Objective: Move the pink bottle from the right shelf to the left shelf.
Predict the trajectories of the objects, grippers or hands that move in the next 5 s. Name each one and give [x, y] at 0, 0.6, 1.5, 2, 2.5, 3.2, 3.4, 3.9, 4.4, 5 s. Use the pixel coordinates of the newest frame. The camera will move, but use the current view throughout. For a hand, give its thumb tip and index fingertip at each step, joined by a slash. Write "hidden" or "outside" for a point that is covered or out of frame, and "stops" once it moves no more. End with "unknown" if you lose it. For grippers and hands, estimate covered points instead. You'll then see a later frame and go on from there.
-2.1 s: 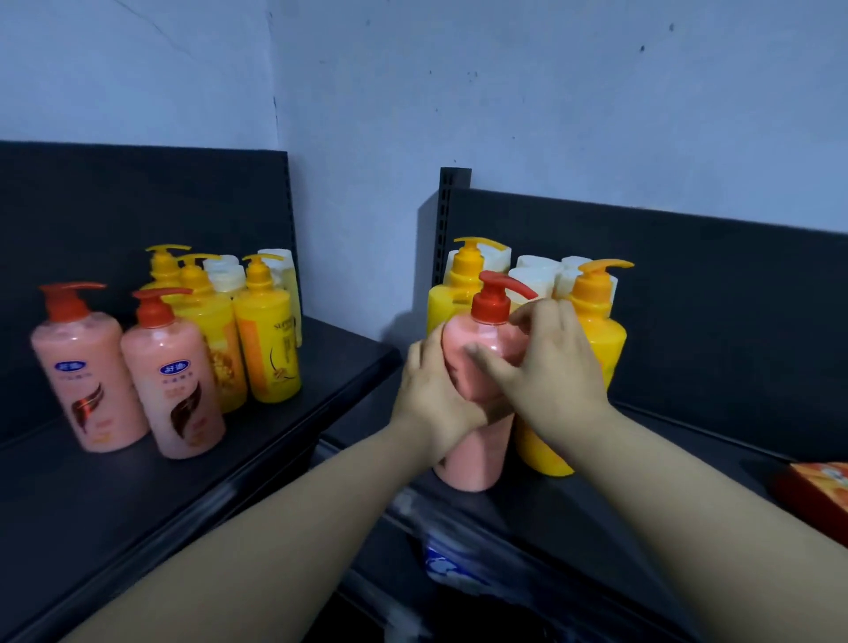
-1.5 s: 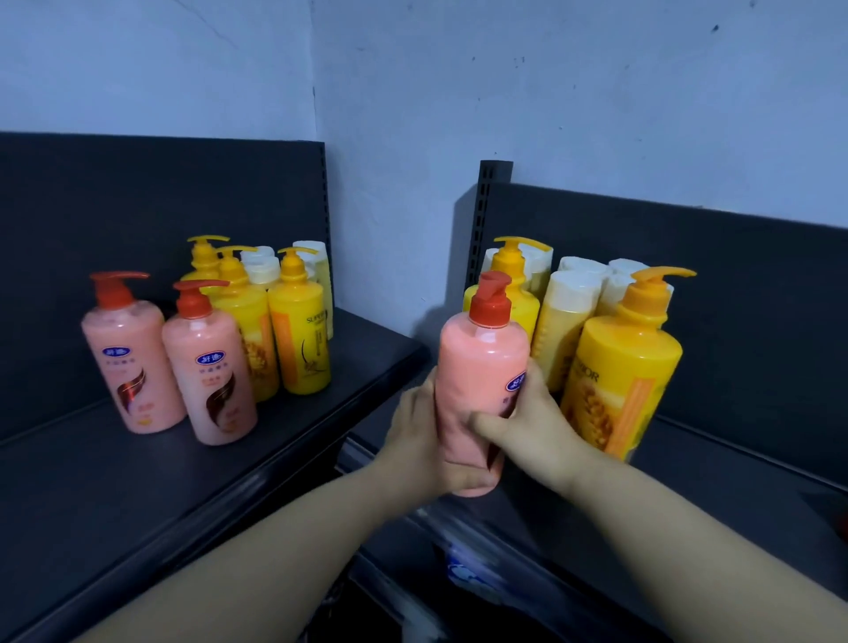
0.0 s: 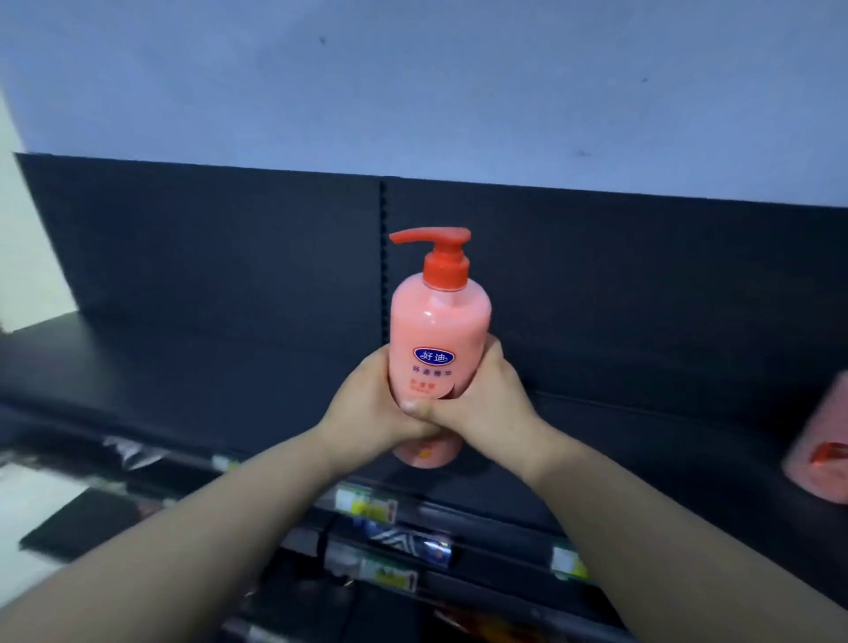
pink pump bottle: [436, 361] [303, 334] [289, 336] [300, 325] [313, 318] stops
left hand: [448, 423]/[442, 374] [321, 381]/[308, 341] [294, 373]/[293, 347] [303, 362]/[310, 342] [317, 353]/[310, 333] [299, 356]/[303, 348] [324, 352]/[336, 326] [485, 414]/[504, 369] [654, 519]/[683, 464] [735, 492]/[761, 449]
right hand: [403, 411]/[453, 339] [282, 374]/[320, 318] [272, 365]/[301, 333] [286, 348]/[321, 326] [298, 338]/[333, 323] [310, 348]/[335, 332] [329, 343]/[356, 321] [495, 407]/[533, 381] [704, 554]/[763, 530] [781, 504]/[846, 496]

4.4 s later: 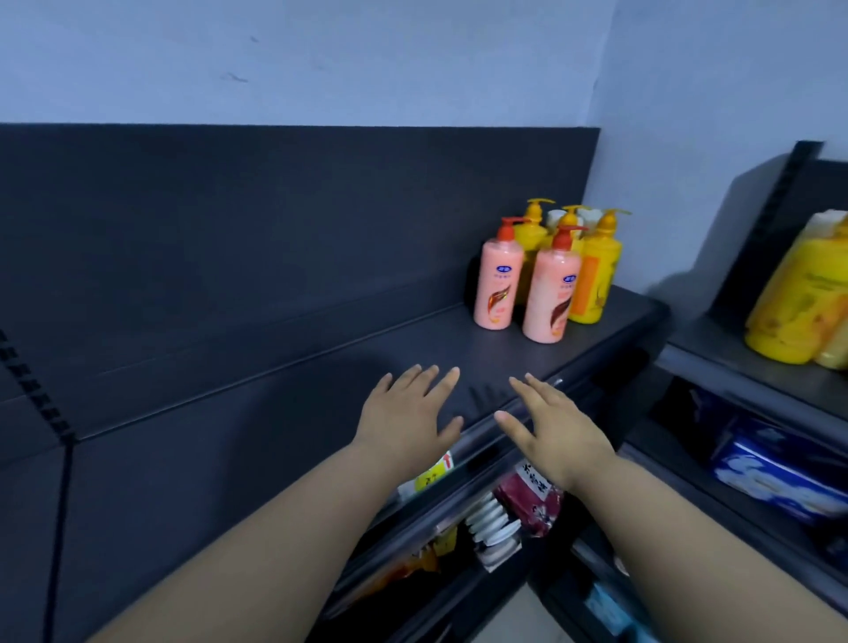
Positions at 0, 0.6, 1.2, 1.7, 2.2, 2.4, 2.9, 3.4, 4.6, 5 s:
pink pump bottle: [553, 292] [553, 292] [553, 292] [553, 287] [543, 287] [503, 290] [277, 407] [14, 517] outside outside
left hand: [461, 410]/[457, 357] [478, 354]/[477, 317] [534, 318]/[528, 287] [573, 296]/[532, 265] [562, 300]/[527, 262] [524, 308]/[483, 265] [312, 428]/[237, 372] [75, 522]/outside outside outside
right hand: [496, 411]/[509, 371] [502, 347]/[521, 322] [555, 299]/[583, 278] [544, 284]/[565, 254] [534, 292]/[549, 262] [495, 299]/[508, 259] [250, 449]/[272, 361] outside/[18, 443] outside outside

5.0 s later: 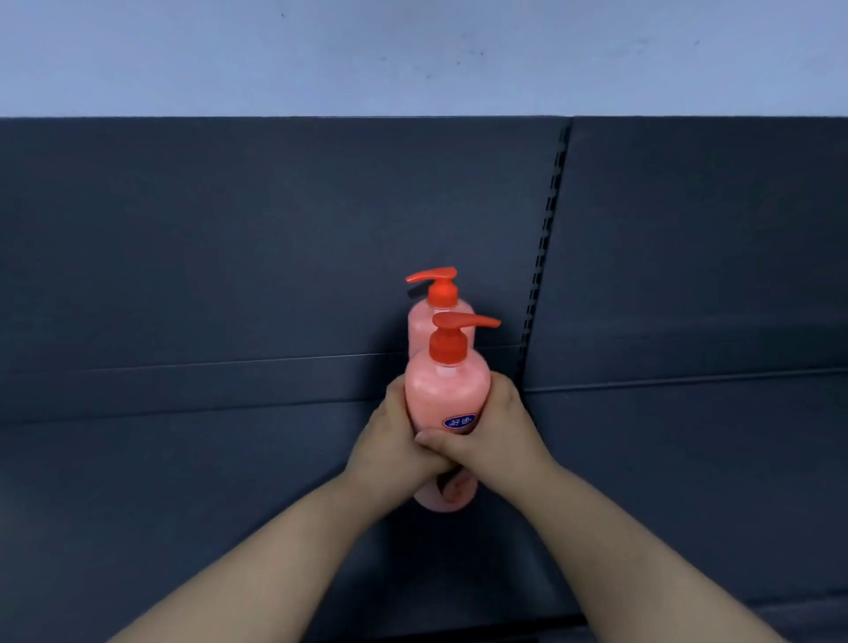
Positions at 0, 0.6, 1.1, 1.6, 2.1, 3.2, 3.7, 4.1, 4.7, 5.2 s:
pink pump bottle: [447, 419] [468, 401] [470, 403] [477, 375] stops
left hand: [470, 455]/[428, 386] [490, 430]/[430, 380] [466, 470]/[430, 453] [578, 473]/[569, 411] [774, 640]/[786, 544] outside outside outside outside outside
right hand: [414, 442]/[466, 373] [445, 426]/[468, 374] [466, 436]/[478, 387] [564, 435]/[574, 380] [778, 640]/[811, 566] outside outside outside outside outside

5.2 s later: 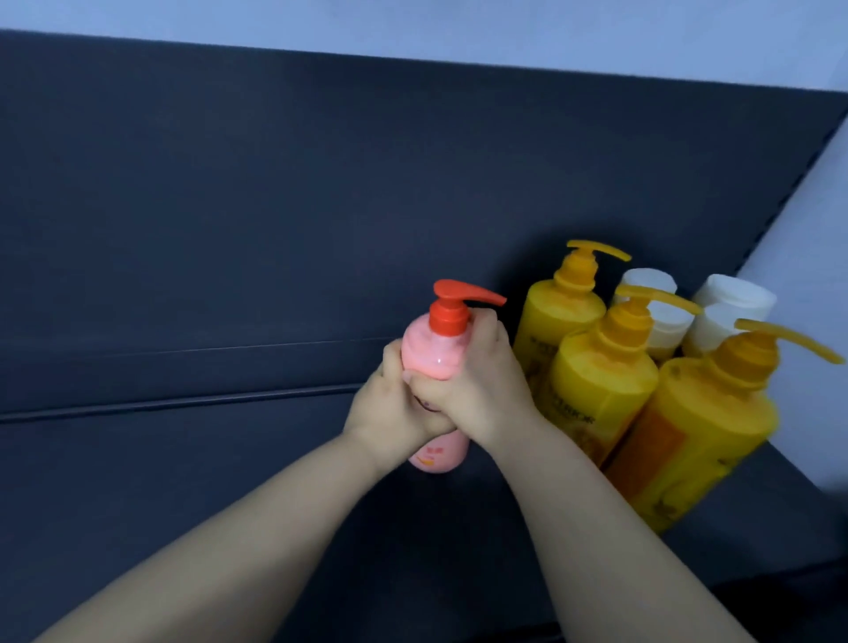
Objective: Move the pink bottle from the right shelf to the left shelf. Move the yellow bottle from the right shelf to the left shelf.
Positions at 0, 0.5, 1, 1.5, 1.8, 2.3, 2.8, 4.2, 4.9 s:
pink pump bottle: [439, 384] [7, 465] hidden outside outside outside outside hidden hidden
left hand: [463, 411]/[416, 346] [35, 505]/outside unknown
right hand: [402, 378]/[451, 316] outside unknown

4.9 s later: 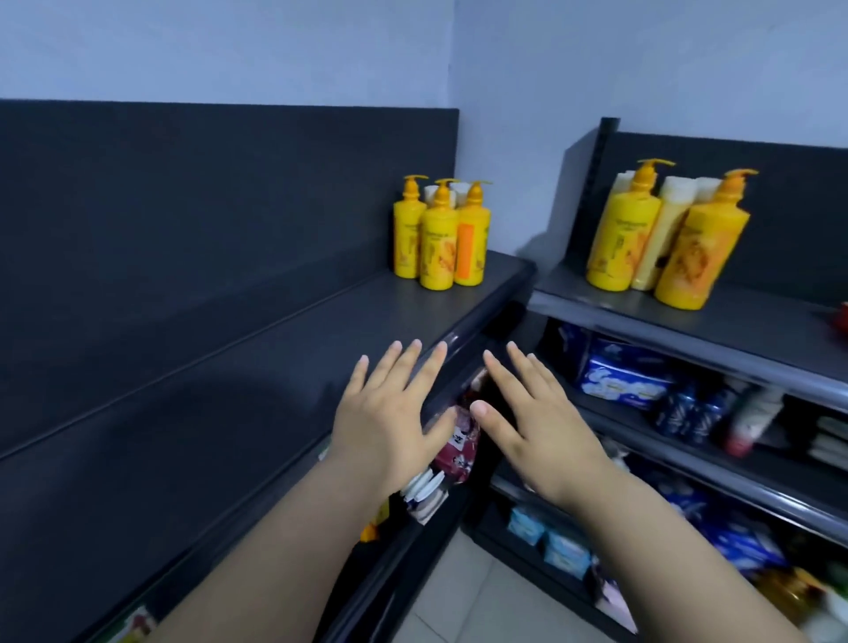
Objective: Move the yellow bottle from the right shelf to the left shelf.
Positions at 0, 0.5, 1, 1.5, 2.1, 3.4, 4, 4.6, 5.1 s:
yellow pump bottle with orange stripe: [470, 240] [470, 240] [470, 240] [470, 240] [473, 236] [374, 252] [135, 401] [12, 409] outside
left hand: [453, 409]/[438, 349] [436, 297]/[425, 251] [438, 283]/[434, 250] [479, 241]/[471, 218] [483, 231]/[470, 214] [390, 252]/[347, 222] [179, 390]/[80, 362] [28, 408]/outside outside
right hand: [478, 405]/[483, 342] [436, 293]/[447, 256] [448, 268]/[460, 240] [478, 218]/[487, 197] [465, 221]/[474, 208] [372, 255]/[359, 214] [114, 414]/[93, 363] outside outside

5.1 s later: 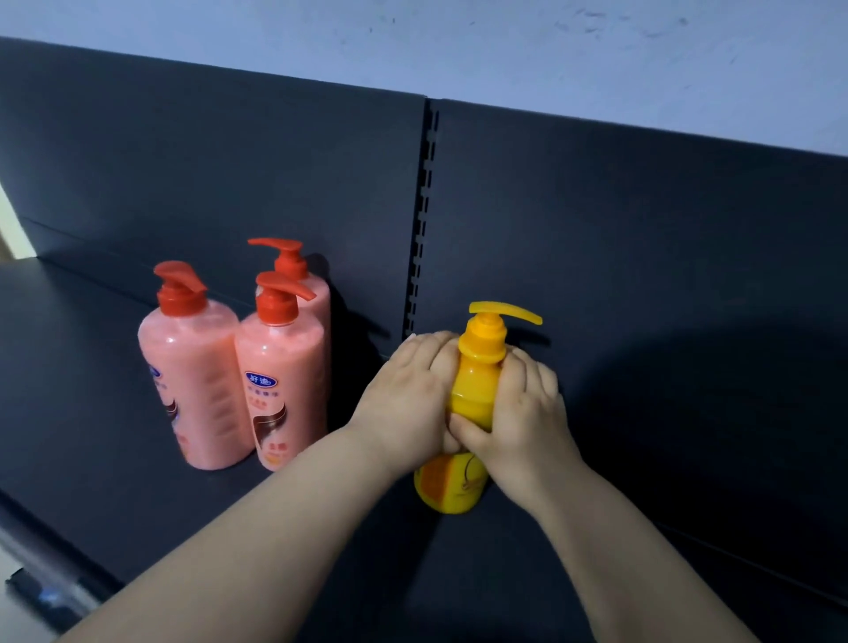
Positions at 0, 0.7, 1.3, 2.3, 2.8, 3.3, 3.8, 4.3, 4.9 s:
yellow pump bottle with orange stripe: [466, 415] [455, 394] [457, 383] [457, 383] hidden hidden hidden hidden hidden
left hand: [460, 432]/[458, 345] [445, 412]/[449, 324] [397, 463]/[431, 389] unknown
right hand: [442, 415]/[495, 340] [430, 378]/[492, 326] [398, 399]/[471, 346] unknown

